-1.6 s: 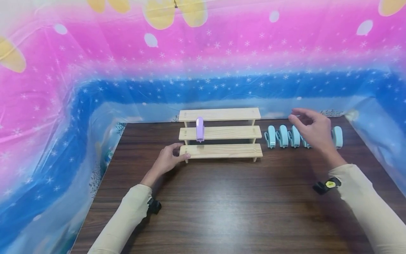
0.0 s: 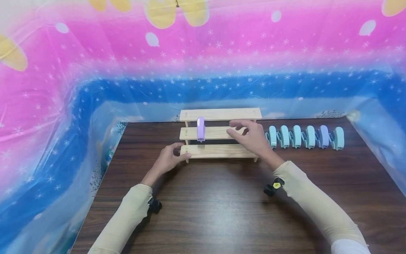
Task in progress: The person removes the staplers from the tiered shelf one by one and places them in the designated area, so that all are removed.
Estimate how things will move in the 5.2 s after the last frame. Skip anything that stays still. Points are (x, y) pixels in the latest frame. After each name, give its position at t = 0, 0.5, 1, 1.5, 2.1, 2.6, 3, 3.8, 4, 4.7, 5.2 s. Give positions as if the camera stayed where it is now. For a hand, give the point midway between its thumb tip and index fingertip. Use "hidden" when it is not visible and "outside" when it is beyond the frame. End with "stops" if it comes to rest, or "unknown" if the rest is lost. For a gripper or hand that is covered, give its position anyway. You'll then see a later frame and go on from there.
light purple stapler: (201, 131) (201, 131) (201, 131) (201, 129) (201, 128) (200, 129) (201, 129) (209, 125) (213, 124) (236, 119) (255, 117)
right hand: (224, 127) (212, 130) (203, 130) (198, 132) (196, 132) (196, 133) (198, 134) (205, 131) (210, 130) (231, 124) (249, 123)

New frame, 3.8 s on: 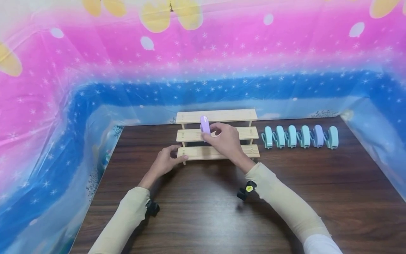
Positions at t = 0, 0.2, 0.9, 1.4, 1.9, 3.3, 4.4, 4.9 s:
light purple stapler: (206, 127) (210, 126) (232, 120) (251, 118) (270, 116) (326, 117) (349, 123) (349, 129)
right hand: (202, 133) (206, 131) (227, 126) (245, 124) (263, 120) (317, 122) (338, 127) (340, 131)

